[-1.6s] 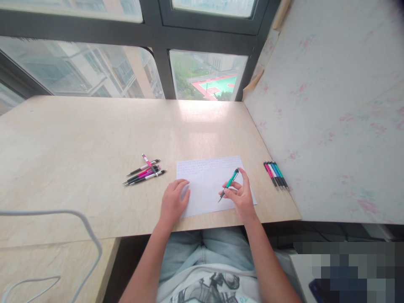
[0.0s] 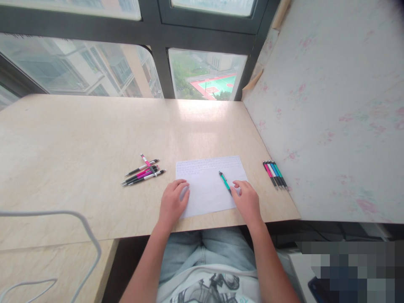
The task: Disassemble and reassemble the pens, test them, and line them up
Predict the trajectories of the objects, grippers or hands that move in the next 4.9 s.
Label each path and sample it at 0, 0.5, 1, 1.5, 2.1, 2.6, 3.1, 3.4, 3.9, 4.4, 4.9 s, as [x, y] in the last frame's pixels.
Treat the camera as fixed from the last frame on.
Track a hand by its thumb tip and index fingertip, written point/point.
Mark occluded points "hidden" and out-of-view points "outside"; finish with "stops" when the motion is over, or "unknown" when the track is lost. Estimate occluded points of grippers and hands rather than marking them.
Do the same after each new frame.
teal pen: [227, 184] [225, 184] [223, 186] [265, 176] stops
left hand: [188, 191]/[190, 186] [188, 191]/[190, 187] [188, 191]/[190, 187] [188, 191]/[190, 186] [188, 191]/[190, 186] [188, 191]/[190, 187] [188, 191]/[190, 186] [188, 191]/[190, 186] [188, 191]/[190, 187] [188, 191]/[190, 187] [158, 184]/[159, 179]
right hand: [234, 188]/[232, 184] [230, 189]/[228, 187] [228, 193]/[227, 194] [270, 182]/[268, 182] [269, 181]/[269, 181] [272, 180]/[271, 181] [272, 180]/[271, 181] [272, 180]/[271, 180] [271, 180]/[271, 179] [260, 180]/[259, 180] [220, 190]/[218, 190]

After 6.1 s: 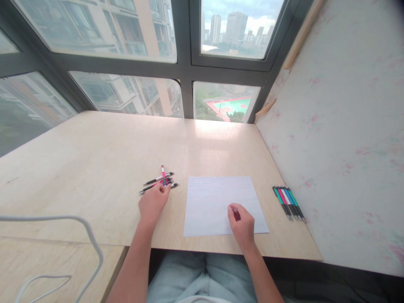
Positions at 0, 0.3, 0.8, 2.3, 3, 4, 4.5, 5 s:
pink pen: [163, 175] [164, 171] [164, 168] [201, 217] [199, 217] [199, 214] stops
left hand: [169, 186]/[165, 195] [167, 178]/[160, 185] [168, 175]/[164, 182] [214, 220]/[214, 219] [213, 220]/[212, 227] [211, 220]/[211, 213] [210, 219]/[210, 218] [208, 216]/[209, 217]
right hand: [231, 209]/[228, 210] [231, 209]/[228, 210] [231, 208]/[229, 209] [224, 216]/[221, 231] [222, 218]/[220, 235] [221, 219]/[217, 224] [220, 221]/[218, 222] [219, 221]/[218, 219]

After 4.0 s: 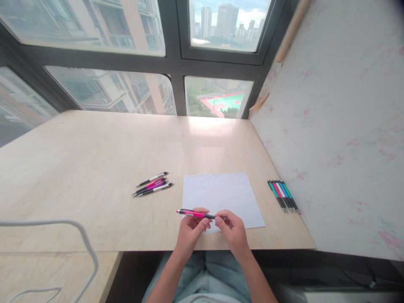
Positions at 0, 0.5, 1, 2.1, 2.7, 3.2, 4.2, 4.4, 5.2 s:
pink pen: [195, 214] [194, 216] [193, 215] [186, 209] [185, 210] [186, 210] [190, 209] stops
small metal pen tip: hidden [217, 218] [216, 217] [222, 205] [212, 192] stops
black rubber pen grip: [210, 217] [211, 218] [210, 217] [201, 209] [201, 210] [202, 210] [225, 207] [220, 197] [212, 192]
left hand: [208, 219]/[207, 212] [206, 218]/[207, 217] [204, 215]/[205, 216] [195, 209]/[197, 208] stops
right hand: [217, 217]/[214, 222] [216, 219]/[214, 220] [216, 219]/[215, 217] [224, 207]/[222, 206] [213, 193]/[210, 193] [216, 194]/[211, 191] [230, 211]/[227, 210] [223, 201]/[221, 200] [219, 202]/[215, 214]

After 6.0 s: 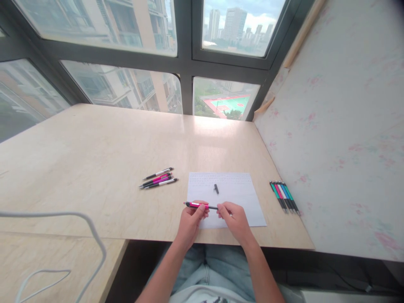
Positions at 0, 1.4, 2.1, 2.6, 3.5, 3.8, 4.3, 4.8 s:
black pen barrel tube: [213, 208] [213, 206] [230, 200] [218, 189] stops
thin ink refill: hidden hidden [208, 203] [209, 204] [212, 203] [213, 202] [216, 208] [230, 193]
small pen spring: hidden hidden hidden hidden [226, 202] [225, 192] hidden hidden
left hand: [204, 204]/[207, 204] [202, 204]/[205, 203] [195, 202]/[199, 201] [197, 202]/[201, 201] [199, 202]/[202, 200] stops
right hand: [220, 206]/[218, 217] [216, 207]/[213, 203] [234, 203]/[230, 200] [223, 189]/[222, 190] [230, 204]/[226, 205] [229, 193]/[225, 192] [221, 210]/[218, 213] [235, 200]/[232, 202]

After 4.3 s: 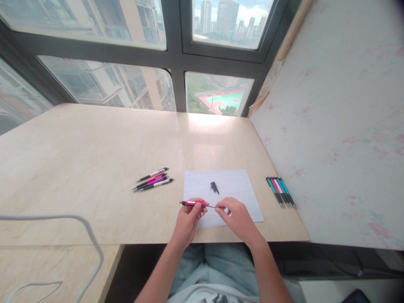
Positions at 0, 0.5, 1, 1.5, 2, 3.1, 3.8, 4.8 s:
pink pen: [194, 204] [193, 203] [195, 202] [201, 201] [191, 202] [205, 206] [228, 189] [229, 189]
thin ink refill: [213, 207] [228, 191] [222, 190] stops
left hand: [201, 203]/[204, 201] [199, 202]/[201, 200] [201, 202]/[201, 202] [210, 203]/[207, 203] [198, 203]/[198, 200] [209, 208]/[206, 200] [203, 210]/[206, 209] [207, 211]/[208, 217]
right hand: [218, 209]/[216, 212] [233, 197]/[230, 199] [211, 202]/[208, 204] [211, 201]/[209, 204] [229, 189]/[226, 189] [215, 208]/[213, 209] [234, 198]/[232, 200] [224, 210]/[226, 223]

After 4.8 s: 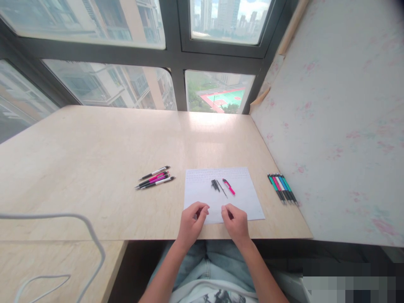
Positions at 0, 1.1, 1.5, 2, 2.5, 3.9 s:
pink pen: [229, 187] [225, 185] [204, 206] [204, 204] [199, 201] [193, 199]
thin ink refill: [222, 189] [222, 189] [222, 189] [222, 189] [222, 188] [224, 204]
left hand: [207, 208]/[209, 214] [206, 209]/[209, 210] [208, 210]/[210, 206] [211, 208]/[211, 208] [203, 203]/[207, 204] [197, 201]/[199, 198]
right hand: [224, 208]/[227, 220] [230, 194]/[229, 194] [214, 202]/[210, 218] [216, 202]/[215, 219] [230, 198]/[229, 200] [234, 205]/[232, 206]

